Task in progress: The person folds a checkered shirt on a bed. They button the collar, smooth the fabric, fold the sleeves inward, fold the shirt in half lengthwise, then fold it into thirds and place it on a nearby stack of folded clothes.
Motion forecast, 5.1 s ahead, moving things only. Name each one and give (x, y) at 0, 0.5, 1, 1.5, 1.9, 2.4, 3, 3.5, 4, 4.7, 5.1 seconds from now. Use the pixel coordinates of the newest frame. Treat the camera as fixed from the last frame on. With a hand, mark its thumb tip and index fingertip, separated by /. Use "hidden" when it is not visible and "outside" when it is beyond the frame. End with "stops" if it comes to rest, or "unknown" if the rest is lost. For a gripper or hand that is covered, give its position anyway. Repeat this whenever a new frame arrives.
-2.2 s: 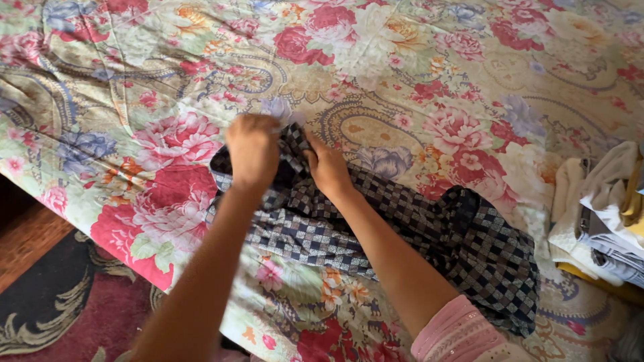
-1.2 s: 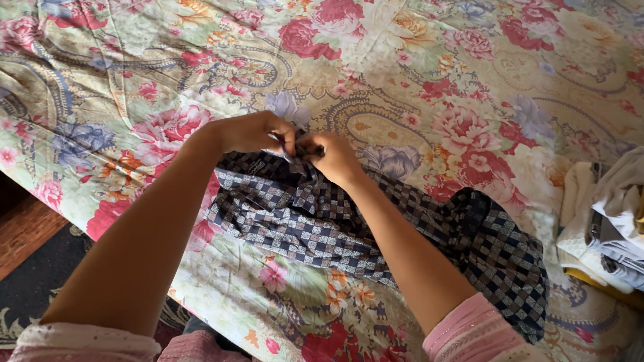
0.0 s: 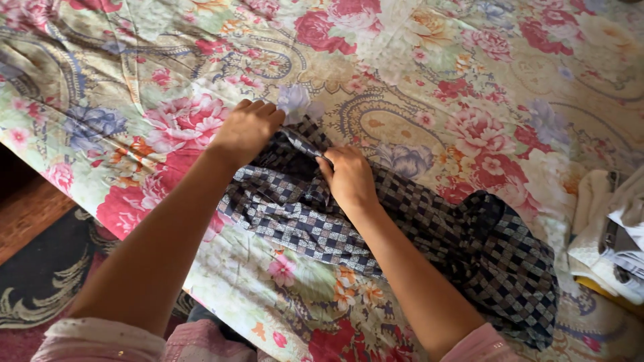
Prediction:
navy and grey checkered shirt: (394, 221) (399, 222) (406, 229) (404, 241) (407, 242) (393, 241) (402, 235) (390, 228) (391, 229) (389, 235) (343, 256)
left hand: (269, 128)/(276, 119) (252, 119)/(254, 118) (287, 192)/(286, 183) (303, 224)/(302, 216) (295, 242)/(304, 221) (339, 250)/(357, 225) (513, 289)/(462, 274) (458, 292)/(444, 278) (456, 280)/(448, 277) (523, 329)/(491, 270) (408, 274)/(418, 241)
right hand: (321, 159)/(327, 159) (316, 150)/(327, 150) (328, 200)/(325, 192) (311, 246)/(317, 212) (321, 239)/(320, 209) (570, 291)/(579, 287) (515, 225)/(517, 208) (464, 194)/(448, 193) (452, 194)/(460, 198) (559, 281)/(555, 285) (480, 236)/(481, 199)

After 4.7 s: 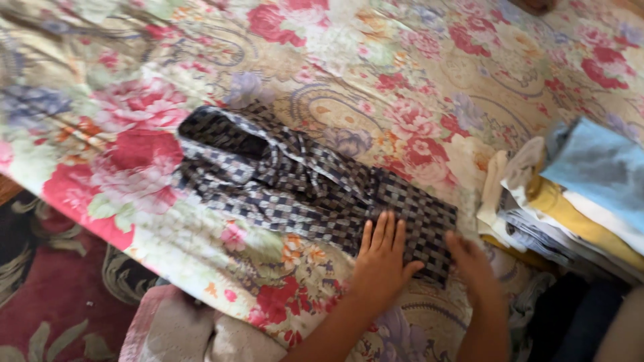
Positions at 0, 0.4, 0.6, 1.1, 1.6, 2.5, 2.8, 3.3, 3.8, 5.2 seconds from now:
navy and grey checkered shirt: (320, 193) (274, 196) (247, 193) (240, 188) (252, 183) (243, 85) (297, 227) (298, 226) (290, 222) (299, 220)
left hand: (422, 262)/(401, 220) (331, 216)/(343, 196) (248, 210)/(278, 189) (261, 194)/(264, 189) (241, 215)/(201, 223) (237, 157)/(205, 136) (277, 255)/(233, 220) (255, 217)/(230, 203) (269, 226)/(222, 204) (268, 208)/(271, 212)
right hand: (452, 231)/(452, 237) (385, 183)/(388, 157) (296, 161)/(317, 141) (288, 162)/(286, 143) (263, 123)/(282, 108) (323, 132)/(334, 110) (338, 254)/(360, 223) (363, 216)/(367, 210) (356, 211)/(370, 202) (345, 209)/(356, 206)

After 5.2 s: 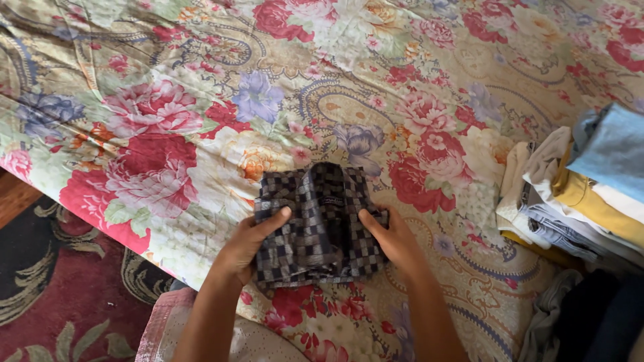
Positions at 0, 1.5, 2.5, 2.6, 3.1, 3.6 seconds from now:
navy and grey checkered shirt: (318, 225) (448, 264) outside outside outside outside
left hand: (287, 213)/(290, 216) (562, 340)/(506, 237) outside outside outside outside/(636, 128)
right hand: (365, 212)/(376, 209) (474, 260)/(438, 233) outside outside outside outside

